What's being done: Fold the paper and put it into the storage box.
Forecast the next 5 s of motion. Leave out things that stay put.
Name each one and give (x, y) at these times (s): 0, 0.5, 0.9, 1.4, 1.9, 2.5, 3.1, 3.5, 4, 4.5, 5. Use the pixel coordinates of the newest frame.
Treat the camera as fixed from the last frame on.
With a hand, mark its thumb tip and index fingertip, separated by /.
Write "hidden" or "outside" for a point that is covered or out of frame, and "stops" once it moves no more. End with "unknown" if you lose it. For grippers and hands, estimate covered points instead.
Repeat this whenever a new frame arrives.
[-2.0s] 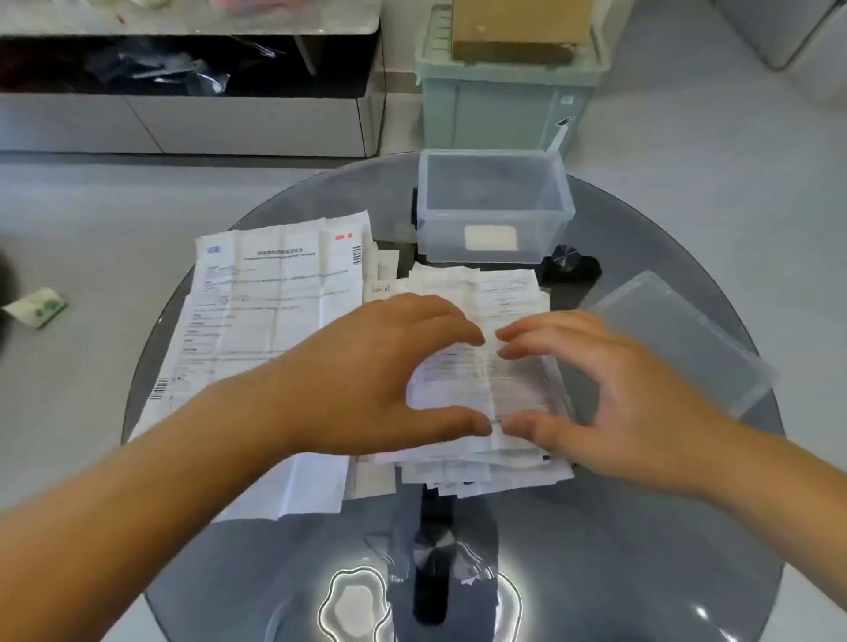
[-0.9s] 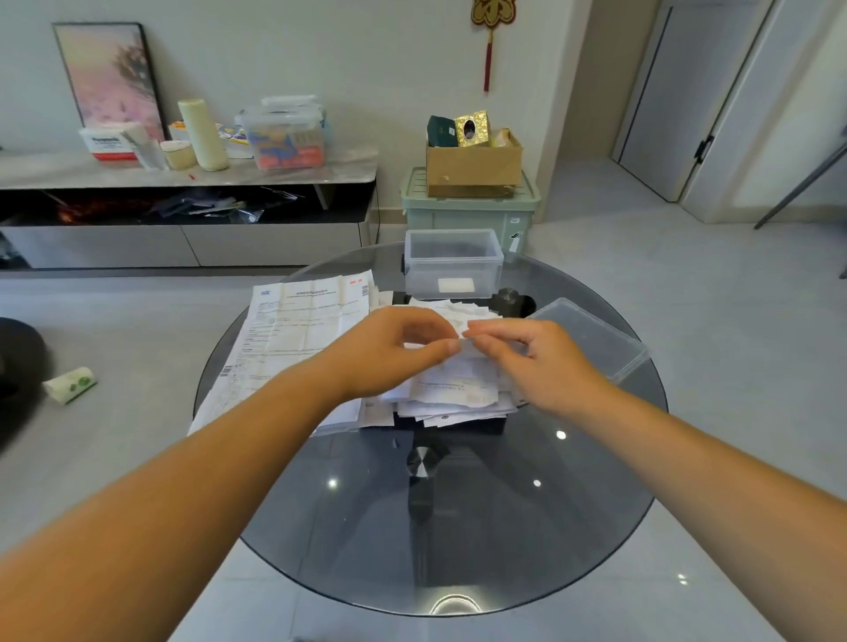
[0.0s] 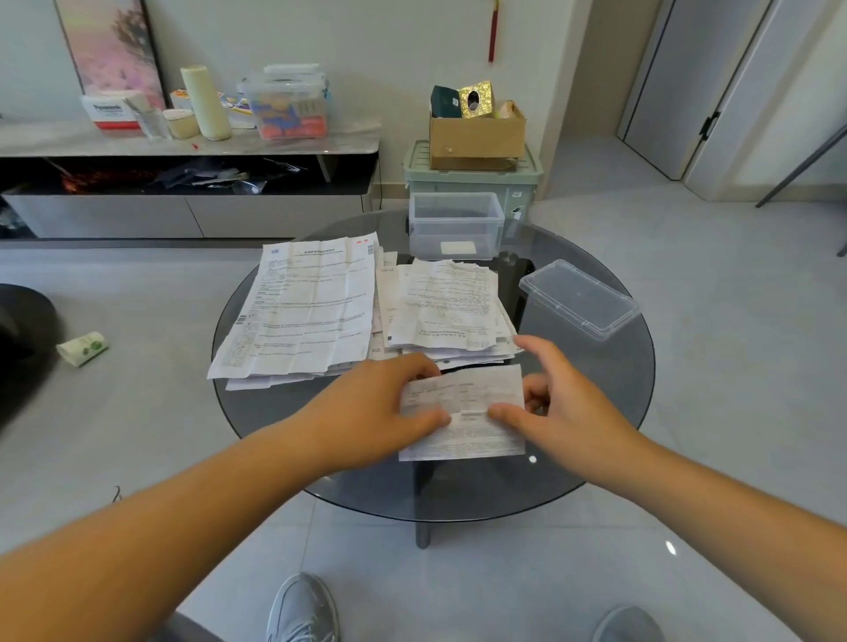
white leaflet with faint print: (463, 413) (462, 411) (455, 424) (456, 425) (463, 425) (457, 437) (447, 436) (472, 426) (476, 430) (474, 434) (469, 428)
left hand: (452, 413)/(447, 379) (463, 445)/(466, 367) (463, 457)/(462, 397) (453, 475)/(450, 390) (465, 483)/(459, 399) (467, 385)/(464, 394) (462, 384)/(452, 388) (491, 453)/(477, 416) (486, 492)/(474, 438) (486, 521)/(491, 439) (475, 574)/(486, 446)
right hand: (485, 408)/(502, 335) (482, 420)/(476, 391) (457, 450)/(463, 436) (496, 431)/(488, 408) (473, 395)/(496, 366) (473, 405)/(476, 366) (473, 411)/(485, 395) (485, 415)/(498, 403) (486, 421)/(494, 417) (491, 415)/(497, 416) (512, 524)/(488, 454)

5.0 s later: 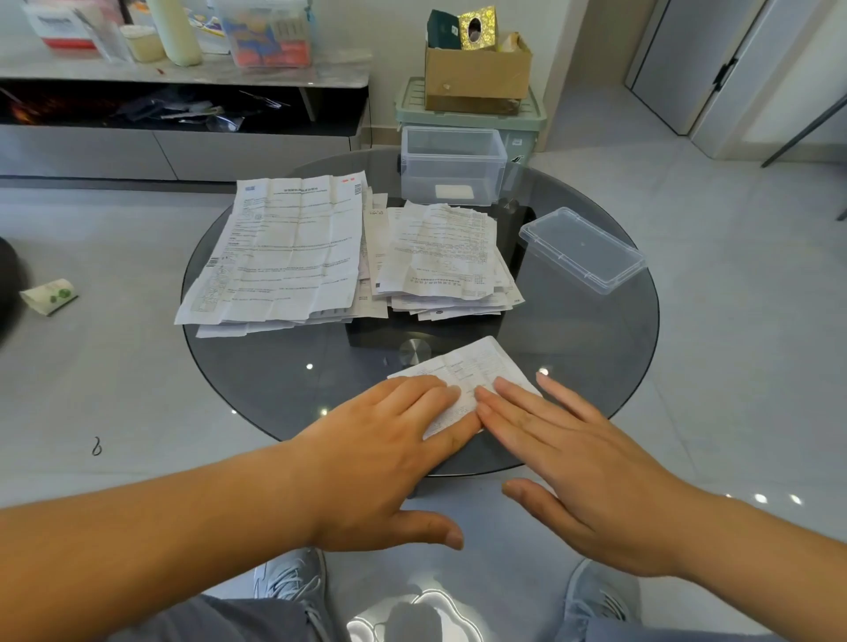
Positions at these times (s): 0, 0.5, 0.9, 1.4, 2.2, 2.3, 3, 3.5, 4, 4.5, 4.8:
white leaflet with faint print: (463, 381) (460, 389) (465, 391) (474, 400) (469, 372) (468, 373) (480, 381) (481, 385) (475, 399) (480, 381) (466, 374)
left hand: (466, 531)/(481, 400) (425, 506)/(462, 430) (423, 494)/(458, 431) (478, 488)/(485, 391) (476, 406)/(449, 335) (473, 404)/(452, 333) (484, 411)/(460, 352) (490, 417)/(471, 340) (487, 403)/(472, 372) (481, 369)/(468, 348) (465, 371)/(469, 346)
right hand: (506, 480)/(482, 409) (541, 441)/(504, 410) (547, 401)/(525, 395) (493, 495)/(481, 413) (464, 390)/(486, 336) (464, 390)/(492, 325) (479, 358)/(483, 353) (488, 395)/(482, 369) (482, 413)/(476, 343) (491, 354)/(508, 333) (478, 414)/(478, 377)

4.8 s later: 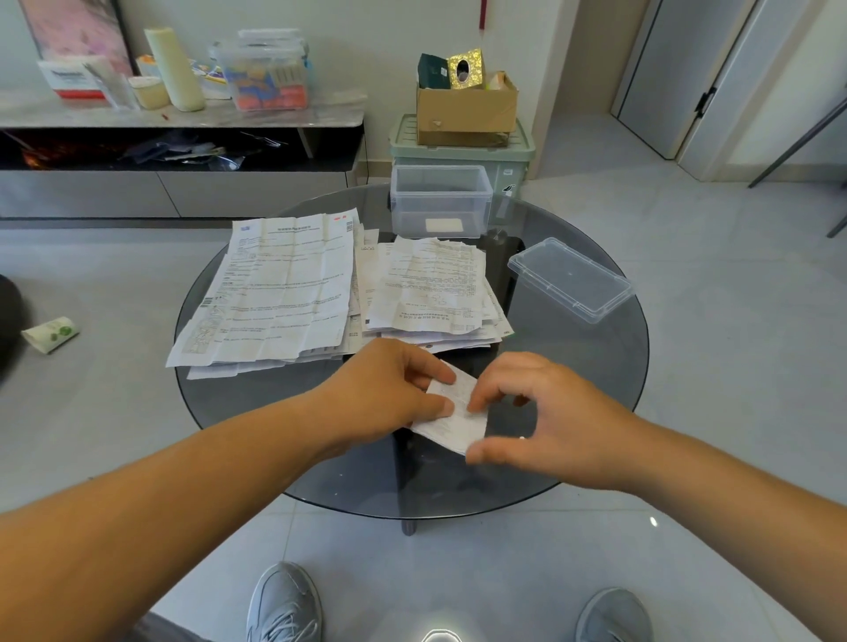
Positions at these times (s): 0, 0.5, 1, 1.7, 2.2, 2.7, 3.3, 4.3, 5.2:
white leaflet with faint print: (454, 410) (459, 405) (463, 400) (456, 400) (456, 403) (456, 406) (456, 406) (460, 402) (557, 340)
left hand: (454, 407)/(458, 381) (473, 383)/(421, 426) (454, 406)/(426, 416) (454, 416)/(411, 414) (455, 407)/(456, 392) (453, 423)/(453, 392) (450, 423)/(441, 393) (466, 415)/(448, 366) (464, 325)/(452, 303)
right hand: (465, 453)/(466, 414) (474, 419)/(472, 424) (465, 417)/(467, 417) (457, 409)/(484, 383) (452, 411)/(471, 396) (461, 427)/(474, 400) (470, 422)/(479, 400) (472, 404)/(481, 376) (571, 334)/(584, 341)

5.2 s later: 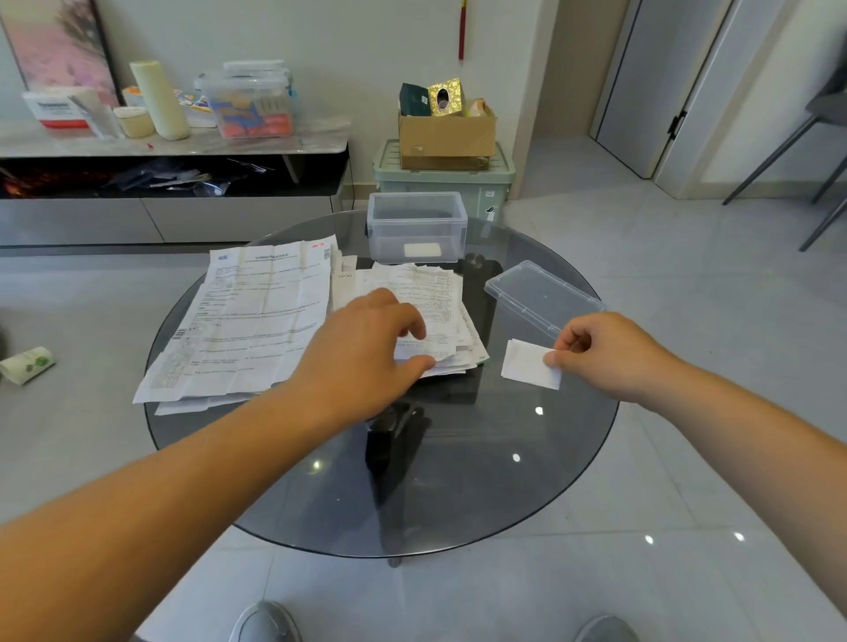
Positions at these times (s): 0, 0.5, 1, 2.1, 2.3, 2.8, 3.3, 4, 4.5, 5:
white leaflet with faint print: (532, 364) (521, 350) hidden (518, 351) stops
crumpled leaflet with dense print: (413, 310) (406, 312) (407, 303) (430, 423) (431, 430) (432, 439) (408, 452) (414, 444) (436, 442) (440, 439)
left hand: (436, 353)/(424, 330) (389, 360)/(387, 328) (383, 337)/(383, 340) (412, 459)/(391, 368) (428, 468)/(403, 355) (426, 482)/(410, 403) (422, 506)/(374, 396) (373, 433)/(390, 425) (411, 481)/(388, 484) (421, 445)/(406, 424)
right hand: (545, 358)/(558, 365) (536, 337)/(541, 332) (437, 369)/(446, 331) (429, 447)/(458, 350) (419, 451)/(445, 371) (457, 461)/(458, 395) (427, 481)/(415, 451) (409, 520)/(411, 434) (434, 457)/(431, 452) (429, 450)/(440, 392)

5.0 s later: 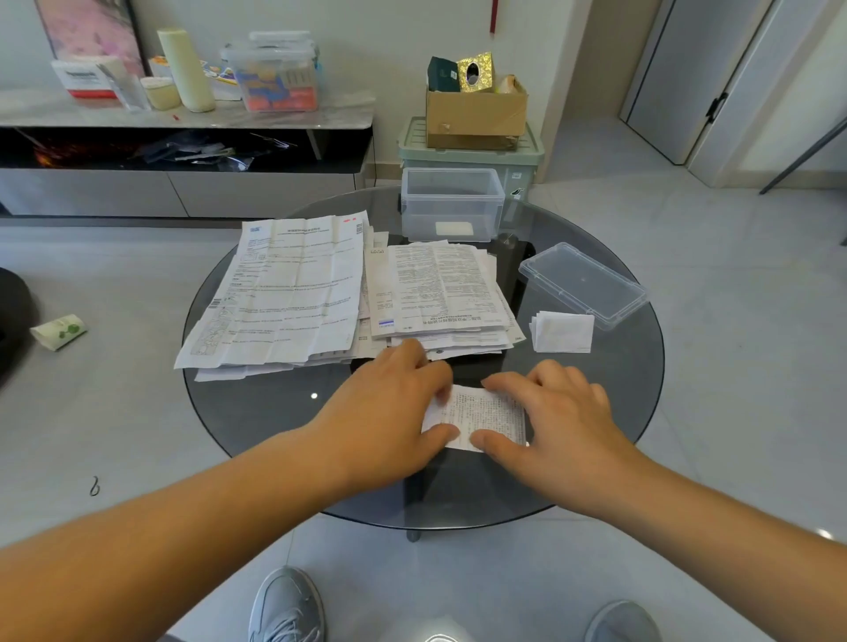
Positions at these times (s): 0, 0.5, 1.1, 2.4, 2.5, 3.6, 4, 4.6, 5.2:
crumpled leaflet with dense print: (474, 418) (477, 419) (476, 417) (486, 420) (486, 419) (482, 412) (489, 415) (512, 423) (592, 344)
left hand: (460, 422)/(444, 401) (462, 433)/(470, 403) (456, 442)/(469, 408) (467, 434)/(461, 432) (470, 433)/(461, 431) (485, 435)/(480, 395) (489, 442)/(477, 391) (507, 437)/(490, 401) (540, 375)/(539, 349)
right hand: (468, 427)/(477, 371) (492, 436)/(508, 361) (474, 441)/(504, 390) (481, 452)/(479, 443) (483, 445)/(484, 440) (471, 440)/(504, 394) (506, 430)/(522, 392) (494, 432)/(502, 404) (579, 337)/(574, 327)

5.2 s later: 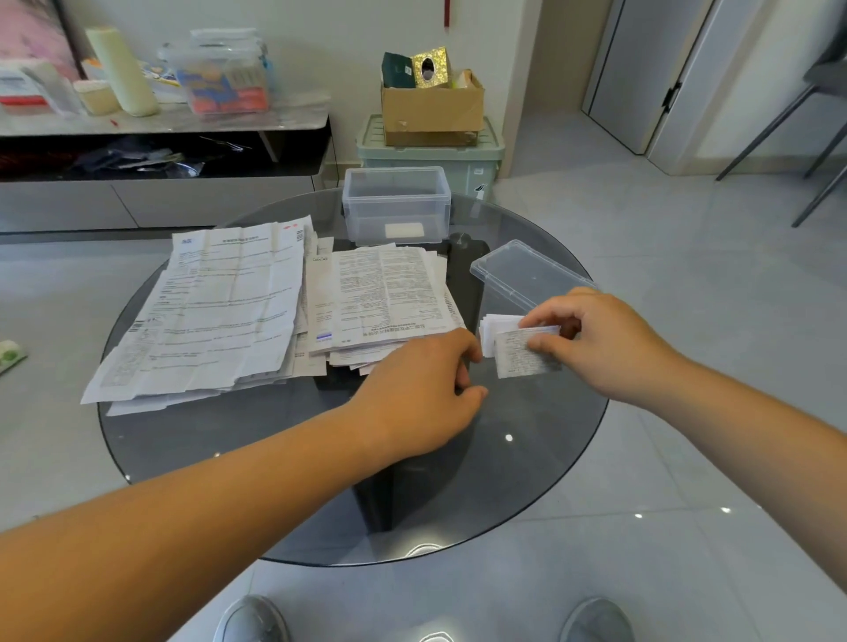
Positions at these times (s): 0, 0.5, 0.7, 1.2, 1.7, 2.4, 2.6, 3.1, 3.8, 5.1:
crumpled leaflet with dense print: (527, 352) (521, 356) (519, 358) (521, 361) (513, 363) (487, 368) stops
printed leaflet with blue mark: (384, 298) (384, 298) (384, 298) (384, 298) (384, 298) (385, 295) (375, 390) (403, 415) (401, 430) (407, 434)
left hand: (485, 384)/(484, 356) (466, 387)/(463, 363) (461, 392)/(459, 371) (451, 376)/(449, 356) (378, 330)/(372, 292) (339, 330)/(338, 330) (361, 453)/(354, 447) (363, 421)/(335, 386) (387, 468)/(394, 403) (386, 481)/(385, 481)
right hand: (527, 340)/(520, 330) (515, 345)/(531, 320) (515, 357)/(530, 336) (519, 344)/(546, 326) (509, 334)/(527, 315) (433, 365)/(449, 295) (409, 464)/(406, 389) (433, 428)/(429, 383) (401, 461)/(408, 418) (411, 451)/(405, 444)

